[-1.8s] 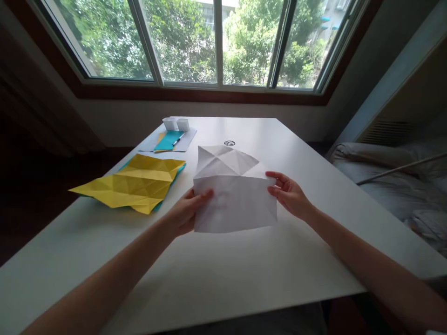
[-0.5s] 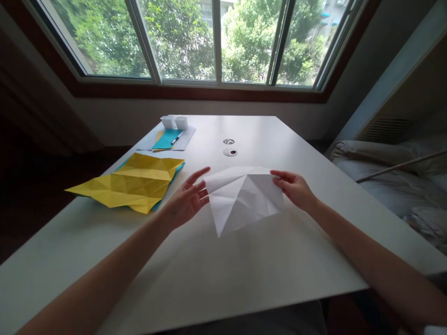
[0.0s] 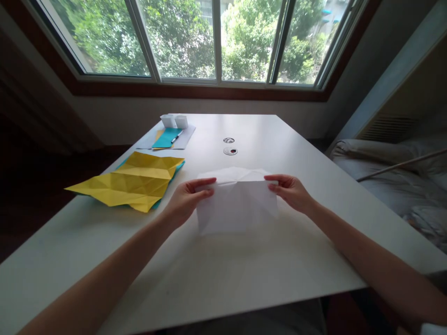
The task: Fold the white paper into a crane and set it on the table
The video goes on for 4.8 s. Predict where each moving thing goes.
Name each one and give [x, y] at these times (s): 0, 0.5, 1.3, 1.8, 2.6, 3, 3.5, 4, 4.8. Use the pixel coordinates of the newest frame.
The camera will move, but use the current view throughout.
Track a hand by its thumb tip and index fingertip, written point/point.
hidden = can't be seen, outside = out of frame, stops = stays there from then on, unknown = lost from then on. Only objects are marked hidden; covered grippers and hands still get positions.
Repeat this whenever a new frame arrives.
white origami paper: [237, 200] [238, 200] [241, 210] [247, 200] [246, 200] [244, 212] [255, 247] [230, 192] [240, 198]
left hand: [216, 192]/[216, 181] [219, 190]/[216, 184] [232, 194]/[235, 193] [207, 188]/[207, 190] [210, 192]/[211, 189] [199, 177]/[207, 184] [221, 205]/[227, 208] [208, 182]/[197, 170] [220, 190]/[217, 179]
right hand: [270, 187]/[265, 179] [268, 189]/[264, 183] [262, 194]/[259, 190] [273, 183]/[271, 179] [274, 185]/[272, 180] [274, 188]/[273, 185] [272, 201]/[265, 193] [282, 175]/[268, 167] [270, 189]/[268, 186]

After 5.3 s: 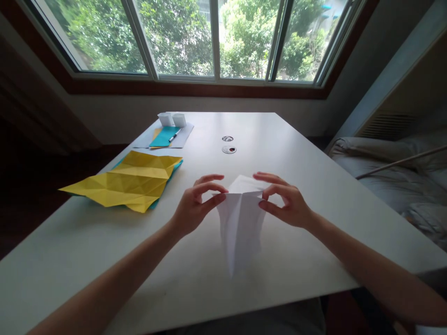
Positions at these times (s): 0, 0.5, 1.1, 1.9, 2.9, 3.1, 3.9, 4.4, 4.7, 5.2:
white origami paper: [241, 216] [248, 213] [252, 215] [238, 208] [237, 200] [245, 202] [239, 191] [245, 194] [247, 200] [254, 201]
left hand: [225, 195]/[226, 193] [229, 204]/[234, 210] [233, 198]/[244, 207] [228, 198]/[228, 204] [221, 191]/[218, 184] [226, 210]/[231, 205] [234, 229]/[239, 212] [234, 239]/[242, 214] [234, 241]/[245, 219] [239, 250]/[250, 225]
right hand: [261, 205]/[264, 204] [261, 189]/[265, 192] [253, 196]/[256, 196] [254, 198]/[246, 203] [254, 200]/[253, 179] [257, 193]/[257, 181] [252, 232]/[246, 200] [253, 231]/[242, 197] [254, 221]/[248, 194] [254, 227]/[238, 201]

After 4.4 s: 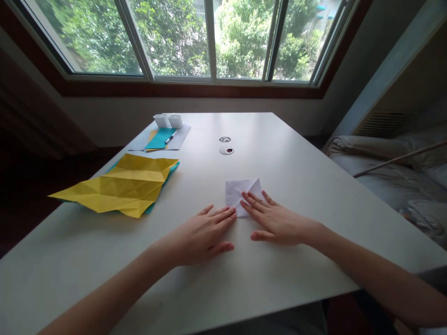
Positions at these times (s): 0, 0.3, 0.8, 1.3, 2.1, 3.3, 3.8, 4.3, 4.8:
white origami paper: [243, 197] [246, 204] [253, 206] [253, 214] [234, 201] [240, 209] [238, 215] [235, 216] [239, 215]
left hand: [232, 247]/[241, 219] [232, 249]/[244, 224] [237, 259]/[249, 231] [238, 264]/[249, 231] [232, 227]/[236, 227] [221, 219]/[228, 218] [225, 233]/[223, 222] [222, 240]/[222, 216] [224, 229]/[229, 217]
right hand: [252, 238]/[240, 201] [253, 226]/[246, 197] [252, 234]/[236, 205] [245, 218]/[237, 195] [250, 230]/[239, 201] [252, 237]/[243, 226] [253, 212]/[249, 213] [259, 234]/[247, 212] [253, 235]/[242, 220]

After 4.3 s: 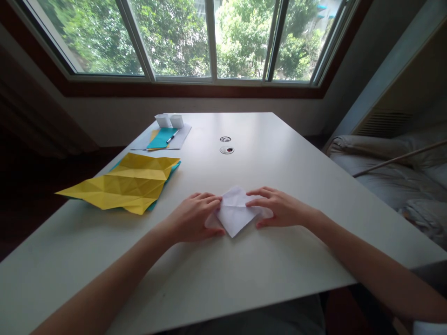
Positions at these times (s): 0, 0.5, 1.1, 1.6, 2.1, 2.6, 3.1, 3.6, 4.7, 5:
white origami paper: [235, 210] [239, 210] [239, 204] [242, 212] [249, 218] stops
left hand: [224, 233]/[223, 210] [225, 222]/[230, 212] [228, 223]/[231, 222] [242, 242]/[253, 228] [238, 228]/[240, 214] stops
right hand: [259, 227]/[247, 207] [252, 228]/[242, 215] [255, 207]/[249, 207] [252, 206]/[247, 188] [253, 207]/[251, 192] [253, 204]/[252, 201] [255, 213]/[253, 217] [244, 200]/[245, 200] [241, 202]/[240, 203] [243, 205]/[243, 209]

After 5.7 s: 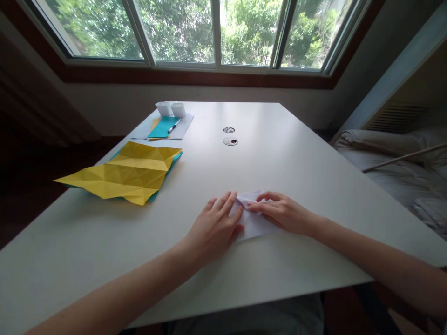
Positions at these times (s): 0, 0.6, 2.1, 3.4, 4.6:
right hand: [262, 212]/[249, 208] [267, 207]/[259, 206] [266, 216]/[256, 215] stops

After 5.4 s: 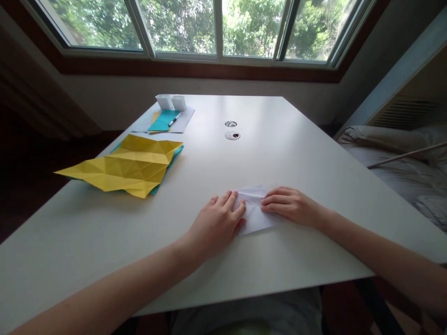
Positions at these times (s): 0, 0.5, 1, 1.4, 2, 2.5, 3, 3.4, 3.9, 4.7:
white origami paper: [254, 210] [254, 210] [257, 211] [256, 211] [256, 211] [245, 191] [244, 202] [248, 202] stops
left hand: [243, 218]/[245, 204] [244, 218]/[248, 207] [246, 219]/[247, 211] [245, 220]/[246, 212] [244, 220]/[245, 212] [241, 212]/[241, 197] [232, 206]/[240, 201] [238, 225]/[242, 201] [236, 213]/[244, 203] [234, 219]/[242, 202]
right hand: [270, 211]/[263, 213] [269, 212]/[263, 215] [266, 192]/[250, 195] [270, 198]/[254, 201] [287, 204]/[269, 206] [264, 205]/[249, 195] [264, 214]/[251, 203] [273, 220]/[257, 200] [279, 218]/[263, 197] [267, 197]/[263, 199]

